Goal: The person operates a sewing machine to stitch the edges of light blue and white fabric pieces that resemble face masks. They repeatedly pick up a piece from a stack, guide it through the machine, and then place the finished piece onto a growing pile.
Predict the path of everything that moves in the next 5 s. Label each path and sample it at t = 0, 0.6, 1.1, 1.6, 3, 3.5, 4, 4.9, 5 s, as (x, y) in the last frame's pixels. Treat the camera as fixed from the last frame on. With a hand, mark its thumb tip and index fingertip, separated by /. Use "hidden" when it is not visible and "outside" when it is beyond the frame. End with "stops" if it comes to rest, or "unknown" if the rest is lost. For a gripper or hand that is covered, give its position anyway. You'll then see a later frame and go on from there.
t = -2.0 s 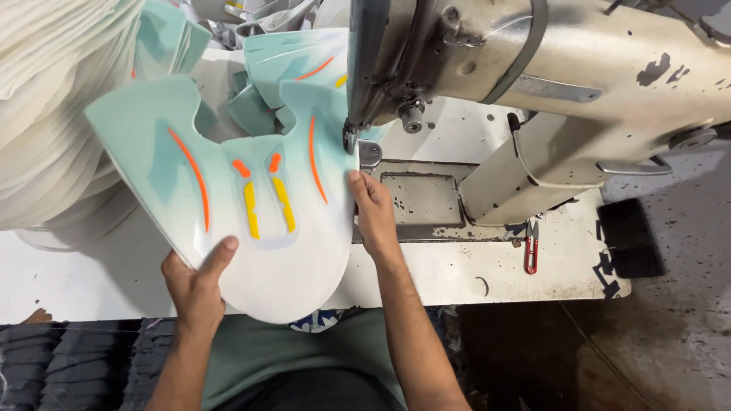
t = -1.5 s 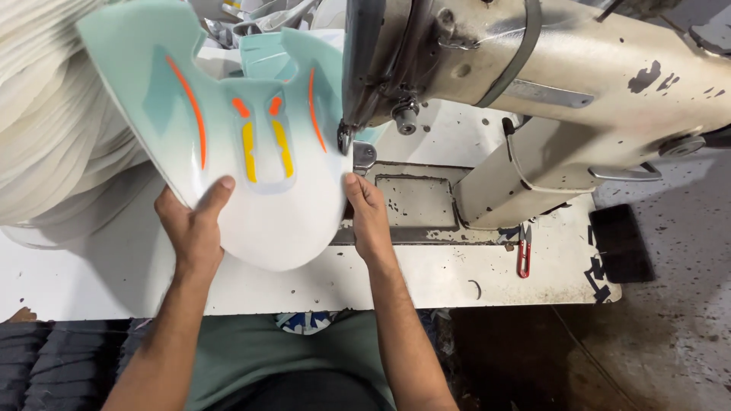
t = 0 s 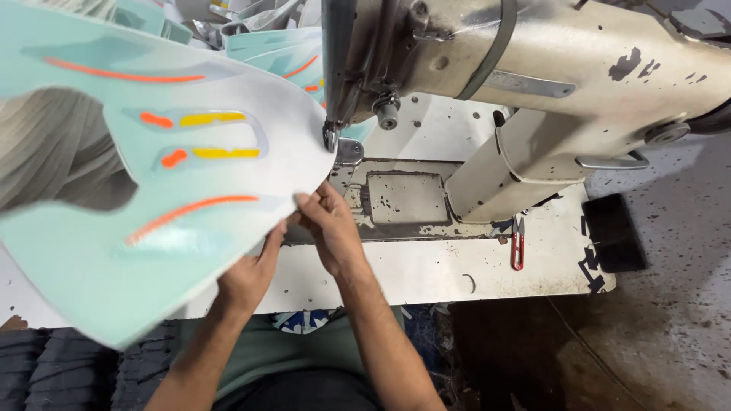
mint and white fabric piece with orange and yellow stripes: (203, 137) (242, 190) (240, 154) (235, 110) (247, 109) stops
mint and white fabric piece with orange and yellow stripes: hidden hidden hidden hidden hidden outside (238, 289) (254, 258) (258, 254)
left hand: (277, 225)/(265, 207) (258, 294)/(246, 226) (279, 242)/(248, 194) (285, 185)/(244, 143) unknown
right hand: (308, 191)/(302, 184) (332, 180)/(320, 175) (333, 178)/(321, 174) (331, 184)/(319, 186) (435, 266)/(430, 250) (372, 272)/(358, 261) (335, 180)/(329, 188) (551, 167)/(575, 148) (548, 183)/(573, 173)

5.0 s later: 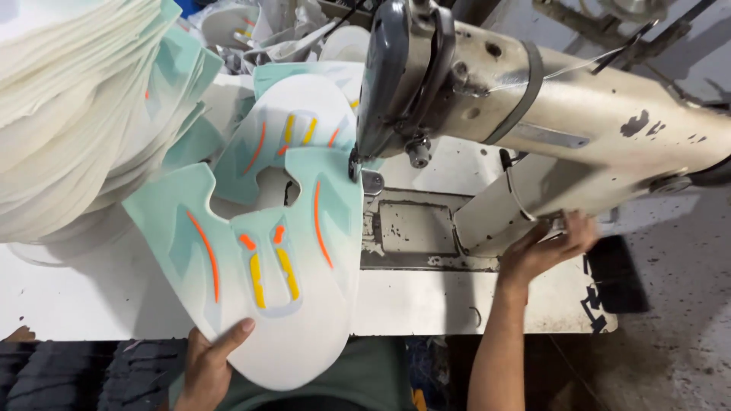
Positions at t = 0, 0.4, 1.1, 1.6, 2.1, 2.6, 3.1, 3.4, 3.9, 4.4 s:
mint and white fabric piece with orange and yellow stripes: (296, 132) (296, 132) (327, 111) (335, 96) stops
mint and white fabric piece with orange and yellow stripes: (270, 269) (273, 256) (289, 269) (283, 267) (260, 231) (271, 183) (277, 128) (276, 106) (244, 115) (246, 192)
left hand: (246, 325)/(247, 303) (254, 306)/(247, 301) (264, 296)/(242, 284) (262, 312)/(255, 302) (227, 275)/(222, 253) (242, 225)/(227, 198) (253, 168)/(239, 145) (258, 152)/(245, 136) (270, 194)/(258, 185) (238, 242)/(236, 206)
right hand: (553, 217)/(578, 210) (452, 166)/(462, 148) (368, 111)/(356, 96) (396, 220)/(378, 226) (344, 219)/(334, 229) (358, 205)/(337, 213) (358, 191)/(336, 199) (358, 189)/(339, 200) (358, 187)/(343, 204) (340, 207)/(331, 201)

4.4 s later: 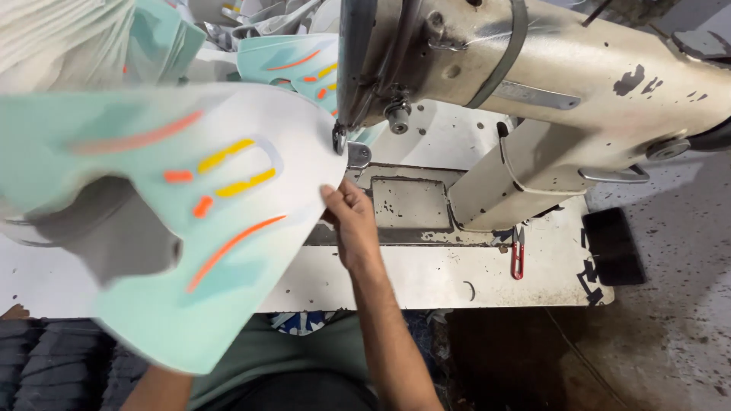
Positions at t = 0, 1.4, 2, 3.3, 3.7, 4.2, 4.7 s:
mint and white fabric piece with orange and yellow stripes: (224, 175) (253, 106) (256, 67) (268, 99) stops
mint and white fabric piece with orange and yellow stripes: hidden hidden hidden hidden (259, 290) (256, 285) (259, 253)
left hand: (213, 226)/(212, 189) (288, 171)/(254, 131) (296, 122)/(263, 87) unknown
right hand: (323, 188)/(316, 183) (334, 186)/(322, 190) (555, 171)/(578, 148) (387, 265)/(372, 264) (359, 198)/(348, 199) (332, 169)/(318, 188) (540, 183)/(572, 161)

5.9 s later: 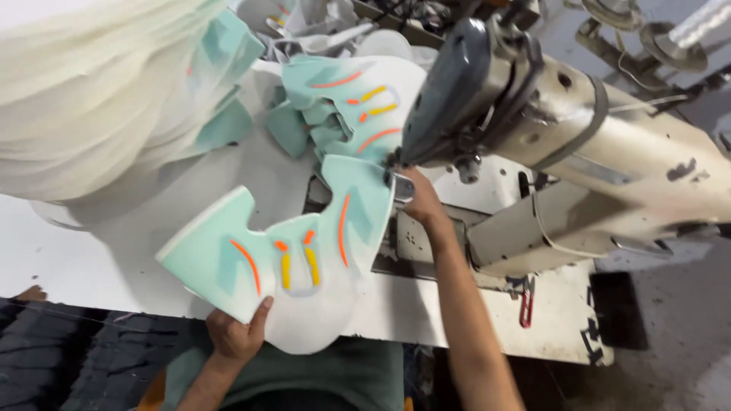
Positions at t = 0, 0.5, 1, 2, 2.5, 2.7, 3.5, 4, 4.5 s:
mint and white fabric piece with orange and yellow stripes: (298, 263) (312, 262) (324, 220) (353, 127) (329, 130) (321, 139) (337, 200) (347, 165) (354, 139)
left hand: (272, 302)/(263, 295) (254, 297)/(251, 270) (269, 251)/(257, 222) (301, 159)/(286, 135) (302, 190)/(291, 178) (312, 210)/(299, 200) (322, 294)/(310, 229) (330, 244)/(307, 196) (356, 200)/(324, 147)
right hand: (390, 187)/(390, 167) (378, 240)/(364, 241) (388, 203)/(366, 209) (390, 198)/(366, 206) (392, 197)/(366, 207) (389, 200)/(364, 207) (383, 206)/(364, 204) (388, 204)/(367, 209) (383, 211)/(365, 211)

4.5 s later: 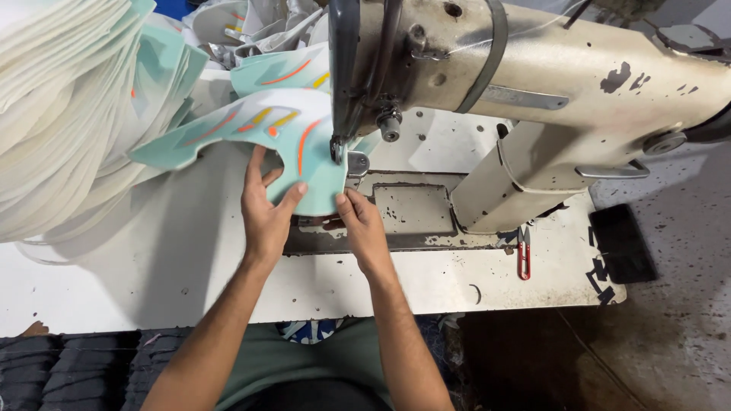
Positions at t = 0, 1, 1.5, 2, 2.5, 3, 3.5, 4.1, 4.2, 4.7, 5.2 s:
mint and white fabric piece with orange and yellow stripes: (264, 123) (259, 112) (259, 112) (259, 112) (259, 112) (259, 112) (259, 112) (288, 96) (270, 77) (328, 81) (317, 97)
mint and white fabric piece with orange and yellow stripes: hidden outside (97, 189) (180, 258) (264, 299) (261, 273) (262, 270) (281, 258) (281, 265) (284, 262) (269, 258)
left hand: (307, 187)/(265, 141) (254, 157)/(220, 115) unknown
right hand: (339, 193)/(325, 197) (537, 220)/(542, 207) (386, 286)/(378, 278) (332, 245)/(314, 227) (340, 196)/(329, 205) (371, 196)/(360, 192) (519, 207)/(543, 179) (340, 88)/(333, 86) (339, 73)/(333, 71) (352, 116)/(351, 109) (354, 228)/(344, 230)

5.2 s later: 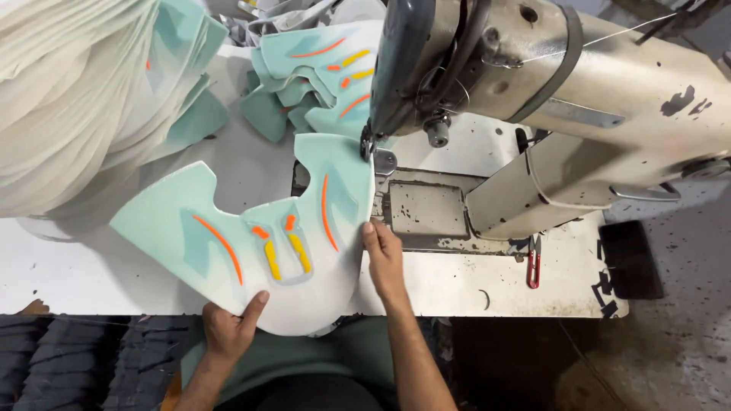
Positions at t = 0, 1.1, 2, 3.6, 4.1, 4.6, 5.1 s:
mint and white fabric piece with orange and yellow stripes: (283, 249) (307, 250) (315, 256) (317, 261) (312, 262) (312, 260) (309, 256)
left hand: (265, 295)/(258, 290) (288, 299)/(276, 290) (296, 304)/(285, 291) (296, 313)/(282, 297) (294, 314)/(280, 297) (295, 310)/(280, 294) (287, 309)/(274, 293)
right hand: (374, 224)/(361, 224) (431, 295)/(421, 297) unknown

